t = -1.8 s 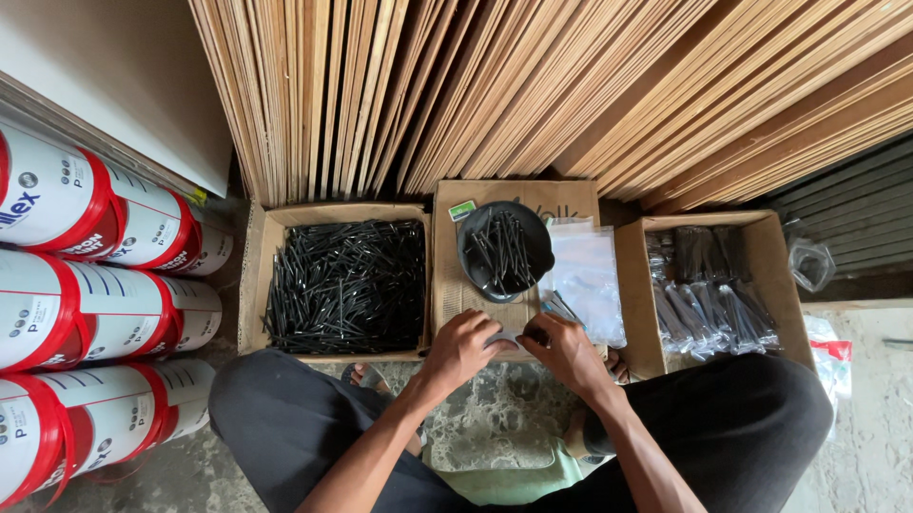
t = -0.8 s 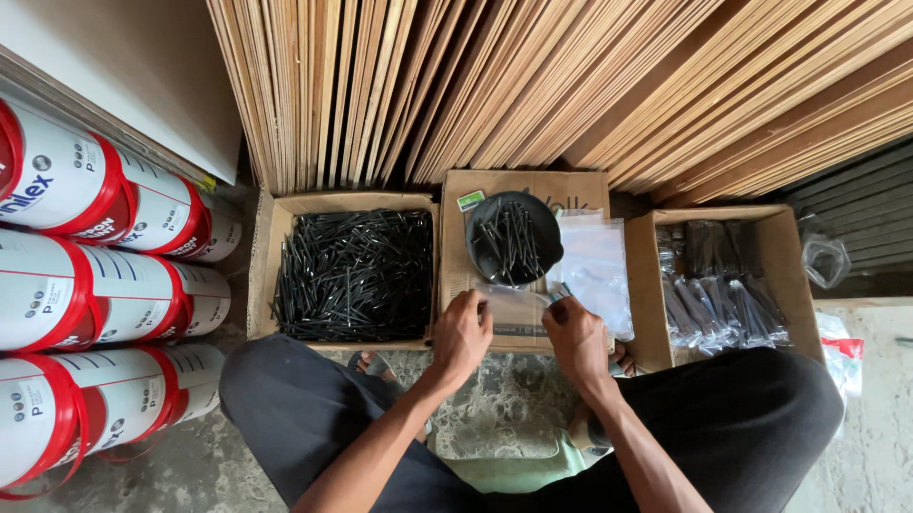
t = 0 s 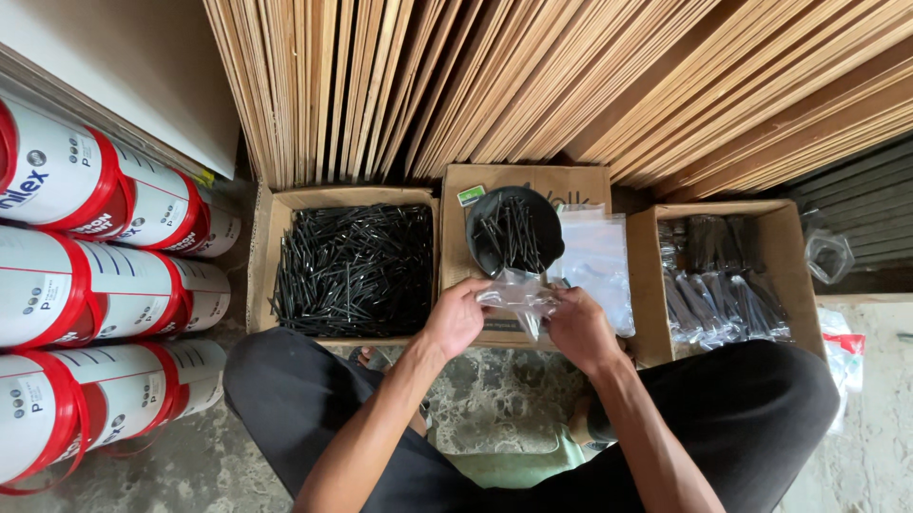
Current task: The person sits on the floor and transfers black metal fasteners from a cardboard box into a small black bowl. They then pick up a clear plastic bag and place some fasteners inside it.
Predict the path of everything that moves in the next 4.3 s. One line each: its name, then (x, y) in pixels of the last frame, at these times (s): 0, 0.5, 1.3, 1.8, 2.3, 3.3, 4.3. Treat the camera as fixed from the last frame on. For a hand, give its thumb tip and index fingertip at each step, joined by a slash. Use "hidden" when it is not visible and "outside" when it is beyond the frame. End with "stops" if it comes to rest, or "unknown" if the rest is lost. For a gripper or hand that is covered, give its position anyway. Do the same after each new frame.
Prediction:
black metal nail: hidden hidden hidden hidden hidden (543, 251) (538, 282)
left hand: (489, 281)/(493, 280) (482, 292)/(483, 288) (483, 302)/(487, 303) (484, 311)/(485, 310) (493, 311)/(493, 293) (483, 308)/(492, 300) (487, 312)/(500, 298)
right hand: (556, 284)/(557, 300) (513, 310)/(521, 304) (546, 305)/(549, 307) (542, 307)/(549, 308) (539, 306)/(548, 301) (546, 253)/(546, 252) (542, 289)/(542, 280)

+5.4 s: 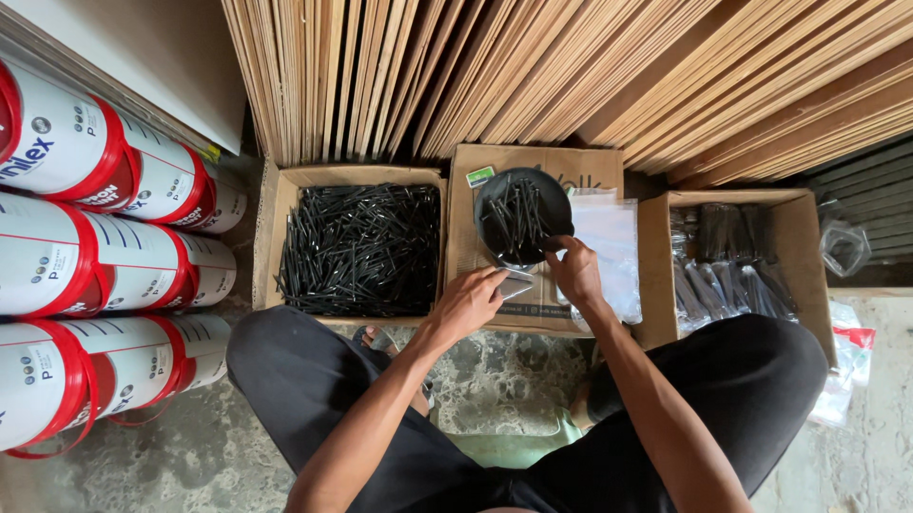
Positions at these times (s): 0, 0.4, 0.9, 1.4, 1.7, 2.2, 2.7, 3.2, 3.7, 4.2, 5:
black metal nail: (546, 245) (570, 228) (544, 261) (532, 270) hidden hidden hidden hidden hidden hidden hidden
black metal nail: hidden hidden hidden hidden hidden (558, 228) (544, 258) (526, 267) (514, 276) (516, 280) hidden
right hand: (546, 255)/(548, 245) (591, 230)/(585, 230) (573, 250)/(570, 254) (549, 269)/(548, 265) (537, 258)/(531, 242) (559, 234)/(562, 226) (560, 247)/(565, 249) (544, 264)/(544, 261) (523, 281)/(521, 276) (531, 289)/(527, 280) (534, 267)/(537, 262)

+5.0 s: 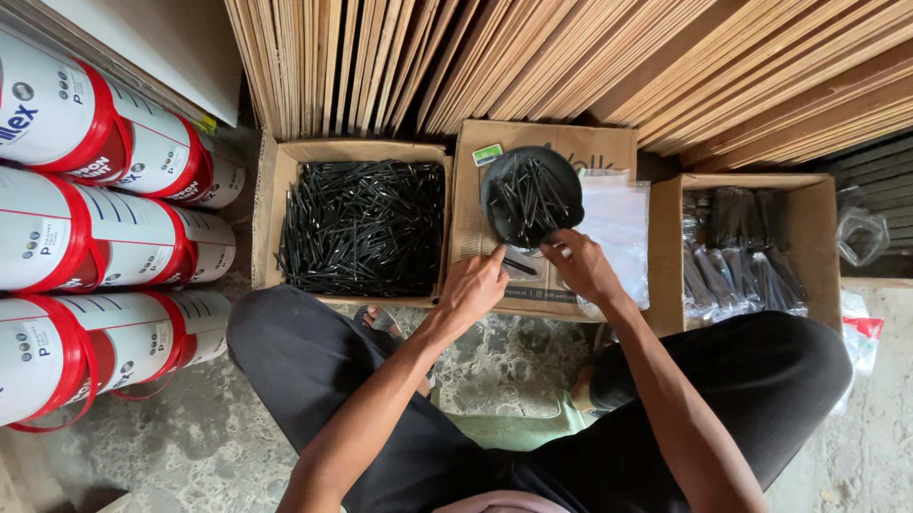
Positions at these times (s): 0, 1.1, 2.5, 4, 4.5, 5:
black metal nail: hidden hidden (556, 217) (539, 266) hidden hidden
right hand: (542, 250)/(545, 245) (559, 251)/(561, 247) (553, 223)/(560, 213) (550, 263)/(547, 263) (544, 257)/(541, 253) (524, 241)/(530, 231)

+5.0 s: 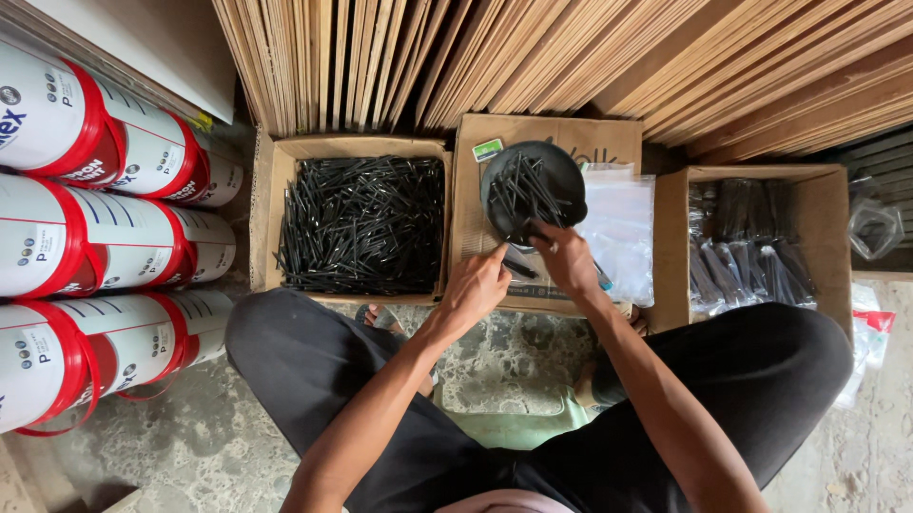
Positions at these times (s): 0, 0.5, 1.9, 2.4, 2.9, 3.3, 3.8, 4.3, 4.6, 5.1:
black metal nail: (536, 232) (568, 209) (528, 260) hidden hidden hidden hidden hidden hidden hidden
black metal nail: hidden hidden hidden hidden (545, 225) (564, 213) (544, 255) hidden hidden hidden
right hand: (526, 241)/(532, 229) (582, 209)/(582, 209) (546, 258)/(546, 263) (534, 231)/(537, 259) (536, 234)/(539, 220) (572, 219)/(574, 212) (563, 253)/(561, 246) (557, 250)/(553, 236) (537, 244)/(534, 233) (538, 230)/(540, 219)

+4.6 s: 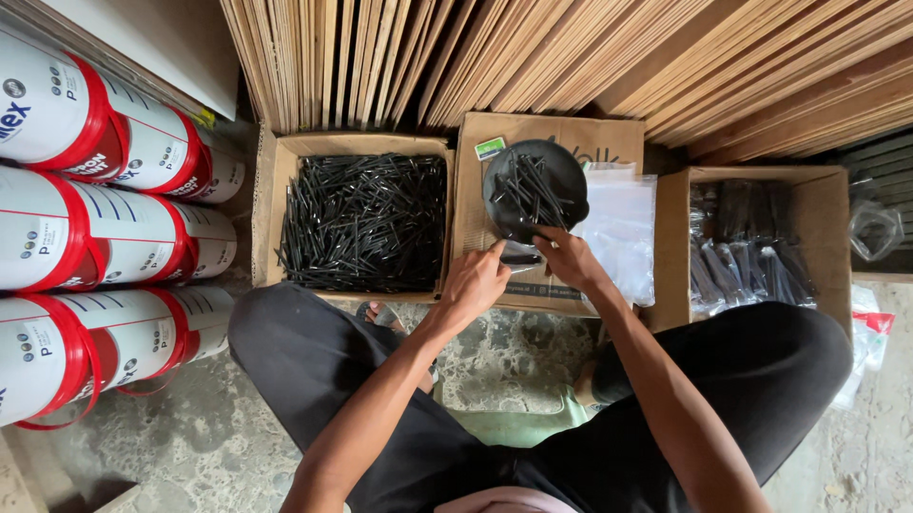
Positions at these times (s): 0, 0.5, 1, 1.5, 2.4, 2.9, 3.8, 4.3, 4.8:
black metal nail: hidden (547, 222) (574, 232) (535, 256) hidden hidden hidden hidden hidden
black metal nail: hidden hidden hidden hidden (558, 217) (560, 220) (583, 217) (537, 255) hidden
right hand: (539, 241)/(536, 231) (540, 227)/(542, 216) (590, 225)/(597, 224) (559, 265)/(547, 254) (552, 225)/(552, 211) (553, 224)/(556, 215) (612, 199)/(604, 209) (554, 244)/(554, 260) (545, 233)/(540, 222)

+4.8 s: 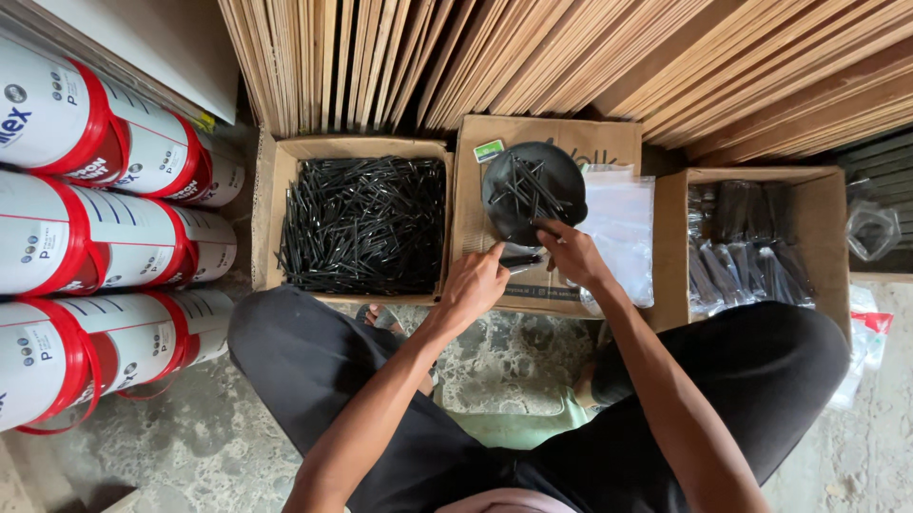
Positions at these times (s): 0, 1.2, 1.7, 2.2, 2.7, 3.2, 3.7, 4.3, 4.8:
black metal nail: (544, 227) (554, 247) hidden hidden hidden hidden hidden hidden hidden
black metal nail: hidden hidden hidden hidden (559, 216) (574, 198) (557, 241) (539, 258) hidden
right hand: (543, 235)/(538, 224) (571, 223)/(583, 228) (559, 241)/(554, 233) (556, 233)/(561, 202) (553, 225)/(554, 214) (591, 194)/(589, 193) (583, 224)/(584, 231) (553, 256)/(550, 252) (522, 222)/(520, 212)

